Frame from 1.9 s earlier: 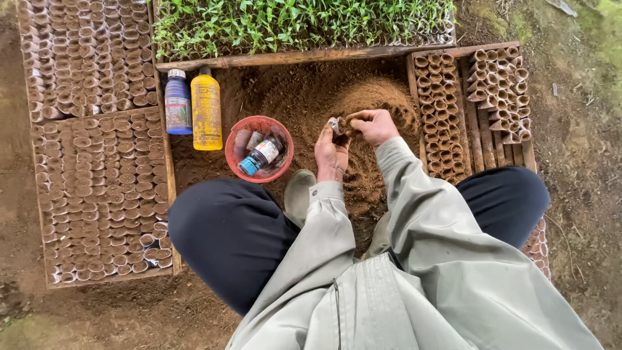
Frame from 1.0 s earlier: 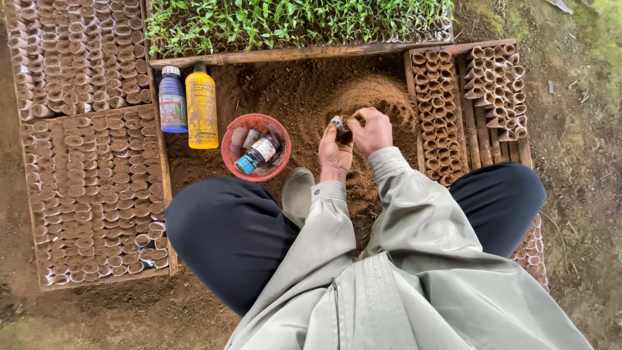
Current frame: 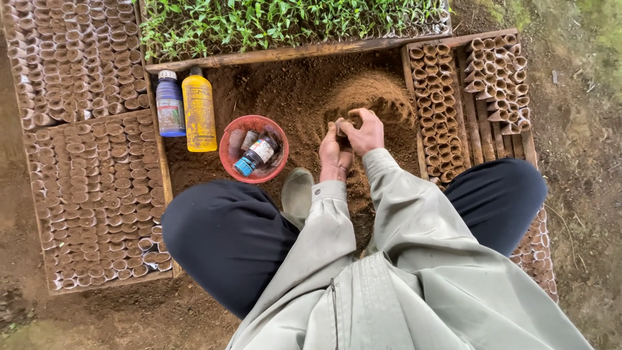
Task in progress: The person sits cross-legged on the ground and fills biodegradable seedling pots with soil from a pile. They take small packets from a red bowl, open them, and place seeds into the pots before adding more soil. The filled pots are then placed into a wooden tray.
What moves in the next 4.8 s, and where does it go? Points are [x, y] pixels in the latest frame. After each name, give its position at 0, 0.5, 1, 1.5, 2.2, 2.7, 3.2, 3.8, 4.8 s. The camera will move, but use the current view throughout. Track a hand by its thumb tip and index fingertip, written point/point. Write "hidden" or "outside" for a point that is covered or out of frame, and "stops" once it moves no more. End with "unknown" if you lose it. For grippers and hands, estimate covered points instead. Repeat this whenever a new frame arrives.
small soil-filled seedling pot: [342, 128] [330, 131] [333, 124] [339, 122] [342, 119] [372, 137] [436, 180] [475, 190] [459, 193]
left hand: [328, 122]/[339, 118] [315, 129]/[326, 125] [321, 128]/[329, 122] [326, 121]/[332, 115] [329, 119]/[336, 114] [348, 130]/[357, 128] [407, 163]/[413, 169] [433, 172]/[431, 175] [397, 164]/[399, 169]
right hand: [339, 123]/[348, 116] [341, 178]/[344, 160] [353, 181]/[353, 171] [356, 119]/[358, 113] [346, 116]/[353, 109] [363, 135]/[369, 128] [408, 173]/[409, 167] [467, 195]/[470, 192] [436, 181]/[435, 179]

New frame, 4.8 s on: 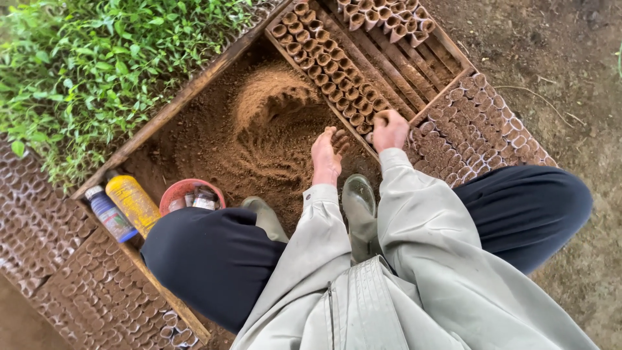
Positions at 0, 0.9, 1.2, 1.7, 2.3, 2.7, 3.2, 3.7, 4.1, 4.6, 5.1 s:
small soil-filled seedling pot: [371, 135] [343, 132] [343, 132] [343, 132] [343, 132] [343, 132] [343, 132] [343, 132] [343, 132] [343, 132] hidden
left hand: [327, 126]/[333, 129] [271, 145]/[265, 145] [251, 146]/[270, 149] [226, 121]/[261, 113] [253, 113]/[283, 109] [257, 112]/[284, 115] [265, 115]/[293, 128] [228, 118]/[251, 125] [228, 130]/[248, 128] [241, 123]/[251, 124] [229, 152]/[251, 150]
right hand: [377, 118]/[375, 116] [293, 135]/[290, 138] [277, 131]/[282, 132] [277, 112]/[287, 122] [264, 84]/[278, 100] [244, 105]/[248, 118] [259, 106]/[279, 90] [265, 105]/[251, 129] [261, 107]/[243, 133] [261, 108]/[239, 138] [233, 100]/[213, 129]

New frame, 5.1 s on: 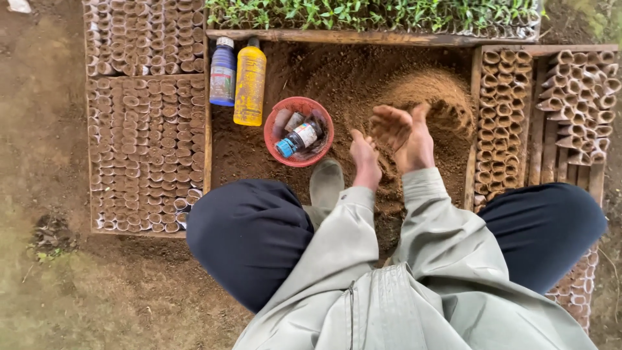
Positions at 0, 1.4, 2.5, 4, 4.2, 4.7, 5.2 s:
small translucent seedling sleeve: hidden hidden hidden [350, 141] [361, 141] [385, 144] [395, 154]
crumpled whitish plastic sleeve: hidden hidden hidden hidden [387, 153] [387, 169] [387, 169]
left hand: [352, 126]/[360, 135] [301, 145]/[282, 132] [293, 144]/[273, 132] [354, 138]/[351, 133] [353, 138]/[349, 129] [375, 145]/[376, 133] [383, 149]/[390, 139]
right hand: [432, 104]/[381, 107] [313, 121]/[316, 122] [319, 115]/[318, 117] [375, 141]/[376, 140] [386, 140]/[382, 144] [403, 140]/[399, 143] [407, 148]/[404, 148]

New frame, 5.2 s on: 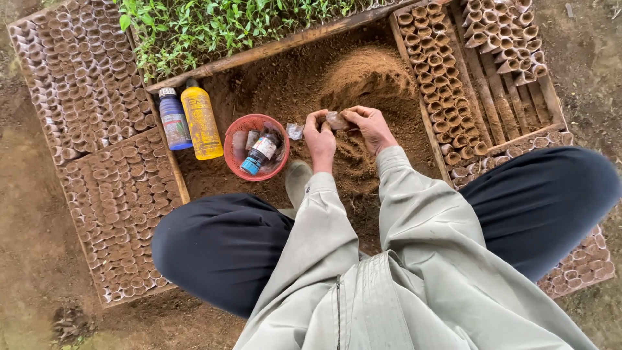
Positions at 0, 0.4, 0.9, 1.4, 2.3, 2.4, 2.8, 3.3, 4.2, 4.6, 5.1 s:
small translucent seedling sleeve: [336, 121] [336, 122] [338, 116] [339, 122] [337, 123] [336, 124] [338, 122] [335, 122] [331, 128] [330, 134] [320, 130]
left hand: [326, 121]/[326, 109] [328, 123]/[328, 112] [338, 119]/[334, 114] [338, 121]/[338, 122] [340, 120]/[331, 112] [341, 122]/[331, 110] [345, 126]/[335, 106] [335, 121]/[332, 113] [330, 129]/[330, 127] [322, 135]/[322, 133] [315, 130]/[313, 129]
right hand: [344, 111]/[343, 112] [342, 121]/[342, 119] [347, 116]/[347, 114] [348, 121]/[344, 121] [349, 122]/[346, 122] [348, 121]/[346, 122] [349, 120]/[347, 119] [341, 126]/[338, 124] [340, 128]/[339, 129] [334, 130]/[336, 130] [329, 123]/[349, 101]

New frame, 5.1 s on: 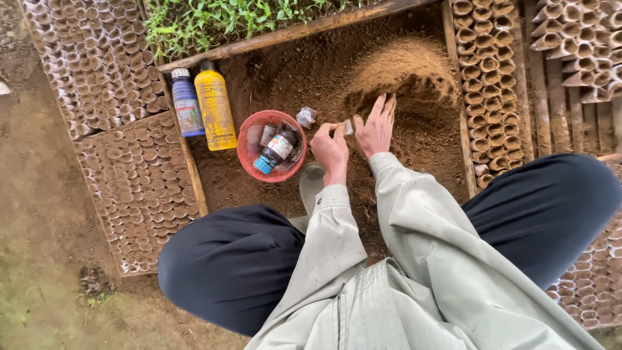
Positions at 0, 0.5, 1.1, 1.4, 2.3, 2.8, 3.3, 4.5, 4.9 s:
left hand: [341, 128]/[338, 125] [340, 125]/[339, 125] [344, 132]/[343, 127] [347, 135]/[347, 132] [348, 133]/[350, 130] [349, 133]/[349, 130] [351, 132]/[353, 129] [339, 128]/[352, 125] [348, 125]/[348, 122]
right hand: [356, 117]/[384, 94] [359, 122]/[360, 123] [351, 130]/[352, 125] [356, 131]/[355, 124] [356, 134]/[355, 129] [359, 123]/[357, 122] [357, 130]/[354, 125] [362, 124]/[365, 122] [357, 129]/[362, 122]

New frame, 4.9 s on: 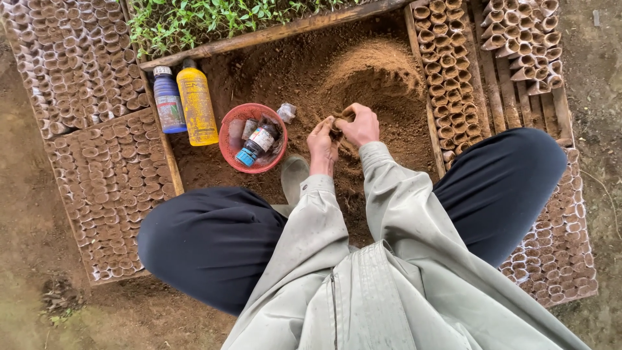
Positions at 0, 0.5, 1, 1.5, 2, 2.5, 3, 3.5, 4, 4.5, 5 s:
right hand: [337, 121]/[341, 115] [350, 123]/[359, 112] [366, 151]/[363, 142] [338, 118]/[345, 120] [344, 117]/[349, 114] [337, 125]/[344, 121] [344, 124]/[346, 120] [342, 118]/[342, 116] [346, 117]/[344, 114] [343, 116]/[341, 111] [349, 117]/[345, 111]

